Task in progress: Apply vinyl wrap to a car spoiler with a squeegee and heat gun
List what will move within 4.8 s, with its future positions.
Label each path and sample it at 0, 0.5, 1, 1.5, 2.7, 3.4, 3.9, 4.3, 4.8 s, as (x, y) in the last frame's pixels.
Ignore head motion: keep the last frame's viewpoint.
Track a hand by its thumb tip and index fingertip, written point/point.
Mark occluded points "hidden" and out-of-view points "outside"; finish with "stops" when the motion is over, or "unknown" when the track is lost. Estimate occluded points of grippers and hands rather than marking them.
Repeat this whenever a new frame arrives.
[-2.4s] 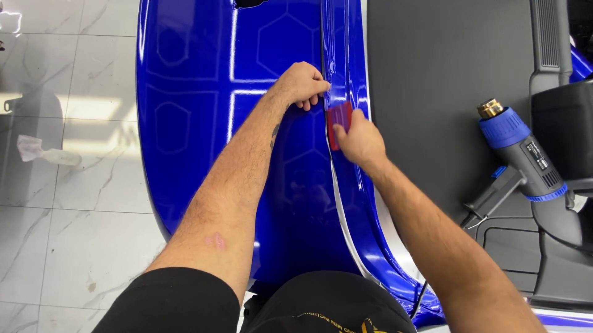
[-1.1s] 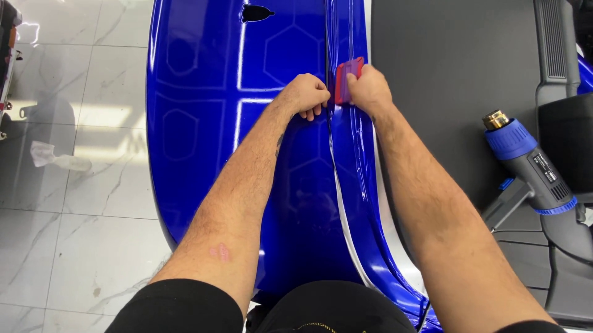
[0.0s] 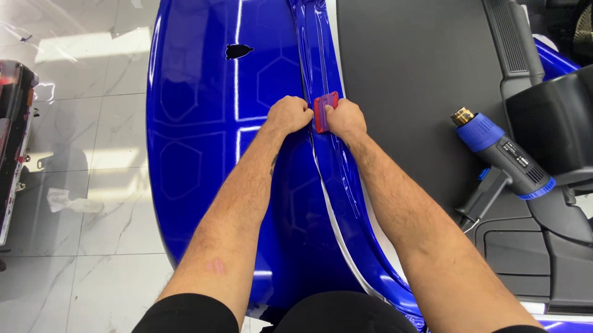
red and purple squeegee: (325, 112) (323, 126) (320, 114) (336, 104) (332, 157) (337, 102) (325, 83) (383, 163) (408, 293)
left hand: (308, 112)/(306, 120) (310, 114)/(306, 121) (310, 114)/(306, 121) (302, 112)/(302, 119) (302, 107)/(302, 116) (302, 108)/(301, 114) (300, 109)/(298, 115) (299, 109)/(299, 115) (339, 226)/(339, 221)
right hand: (324, 108)/(333, 114) (321, 120)/(330, 128) (317, 113)/(326, 120) (331, 100)/(339, 108) (329, 156)/(344, 158) (333, 101)/(339, 105) (325, 79)/(328, 83) (387, 155)/(382, 157) (412, 292)/(405, 278)

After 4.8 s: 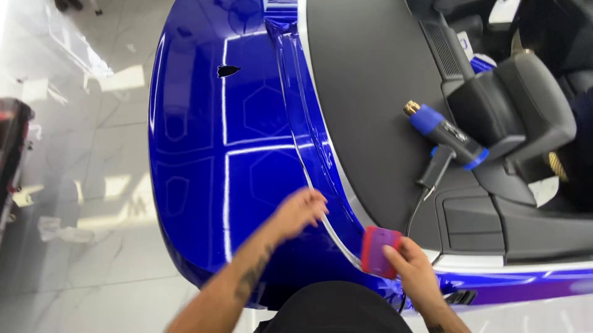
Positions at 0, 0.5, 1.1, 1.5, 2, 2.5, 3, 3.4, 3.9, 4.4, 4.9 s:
red and purple squeegee: (381, 252) (250, 302) outside (94, 324) (99, 225) (170, 198) (148, 210) (167, 200) (234, 152) (303, 101) (295, 81)
left hand: (318, 201)/(318, 199) (245, 296)/(249, 288) outside outside (60, 233)/(64, 235) (133, 130)/(135, 132) (219, 82)/(222, 82) (280, 92)/(284, 90) (280, 86)/(279, 88) (277, 78)/(276, 82) (276, 78)/(275, 83)
right hand: (383, 249)/(378, 241) (292, 303)/(295, 304) outside outside/(99, 321) (94, 228)/(104, 224) (169, 195)/(181, 193) (147, 205)/(160, 212) (164, 196)/(175, 203) (231, 153)/(244, 155) (302, 99)/(312, 105) (294, 82)/(303, 88)

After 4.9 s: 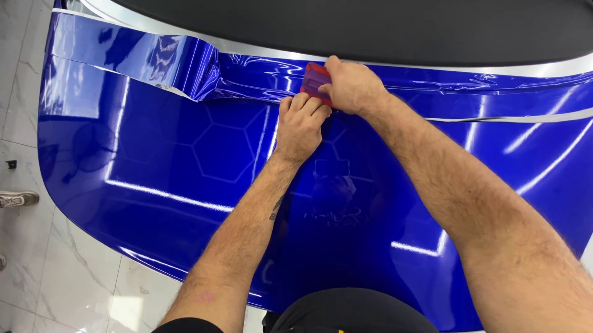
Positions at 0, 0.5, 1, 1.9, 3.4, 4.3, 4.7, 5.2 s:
red and purple squeegee: (320, 85) (332, 74) (289, 78) (287, 47) (299, 74) (253, 71) (274, 70) (271, 77)
left hand: (322, 108)/(328, 111) (318, 110)/(325, 110) (313, 113)/(322, 109) (317, 117)/(324, 112) (321, 119)/(326, 112) (315, 123)/(325, 124) (322, 122)/(327, 116) (317, 121)/(323, 115)
right hand: (323, 87)/(336, 76) (333, 79)/(348, 70) (290, 81)/(303, 71) (286, 56)/(296, 43) (296, 74)/(309, 57) (253, 74)/(265, 59) (269, 79)/(285, 64) (269, 82)/(279, 67)

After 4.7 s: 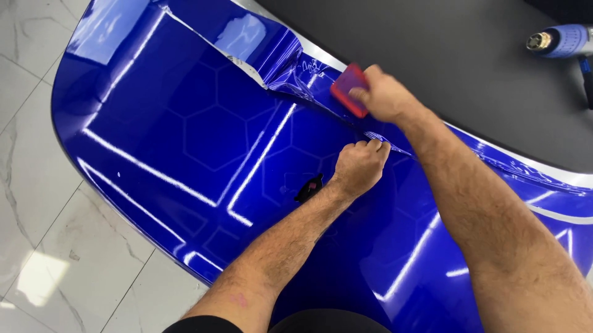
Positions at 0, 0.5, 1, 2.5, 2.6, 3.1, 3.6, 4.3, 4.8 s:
red and purple squeegee: (353, 90) (344, 95) (350, 92) (378, 98) (378, 105) (360, 96) (385, 122) (436, 158) (469, 251)
left hand: (375, 153)/(382, 149) (374, 150)/(382, 147) (343, 117)/(341, 118) (348, 121)/(346, 123) (345, 123)/(345, 123) (333, 125)/(339, 123) (334, 128)/(346, 116) (356, 139)/(352, 120) (365, 145)/(345, 118)
right hand: (346, 96)/(364, 88) (341, 99)/(354, 88) (348, 93)/(358, 84) (374, 105)/(385, 97) (376, 110)/(389, 102) (356, 104)/(370, 95) (384, 126)/(390, 112) (432, 164)/(441, 159) (471, 255)/(474, 250)

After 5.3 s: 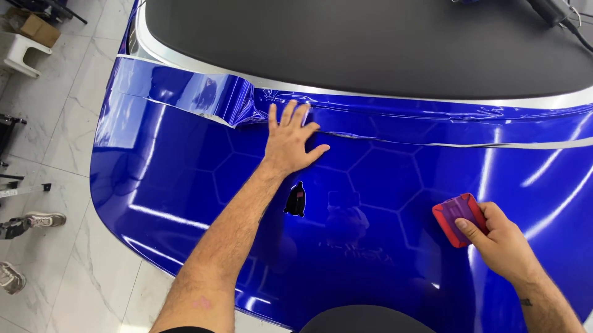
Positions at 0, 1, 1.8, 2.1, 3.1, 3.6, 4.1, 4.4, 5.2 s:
red and purple squeegee: (461, 220) (467, 237) (315, 99) (290, 102) (280, 102) (313, 108) (270, 84) (273, 99) (267, 98)
left hand: (326, 145)/(314, 126) (320, 139)/(316, 126) (249, 116)/(257, 117) (247, 115)/(256, 116) (249, 124)/(253, 120) (253, 127)/(257, 118) (255, 130)/(260, 121) (253, 127)/(257, 120) (247, 123)/(250, 125)
right hand: (463, 222)/(468, 219) (470, 238)/(475, 232) (316, 106)/(327, 96) (288, 104)/(299, 93) (277, 105)/(285, 95) (311, 110)/(325, 101) (274, 91)/(282, 78) (273, 98)/(283, 86) (276, 102)/(280, 102)

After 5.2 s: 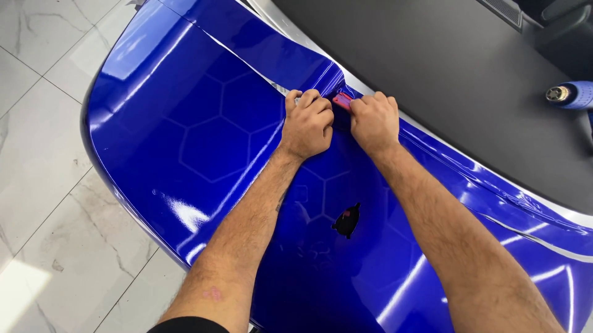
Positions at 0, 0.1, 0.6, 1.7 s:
red and purple squeegee: (345, 102) (343, 101) (339, 103) (509, 263)
left hand: (325, 121)/(328, 125) (325, 121)/(328, 125) (322, 115)/(325, 118) (353, 131)/(348, 121)
right hand: (353, 110)/(356, 112) (354, 112)/(357, 113) (352, 112)/(352, 113) (501, 270)/(504, 270)

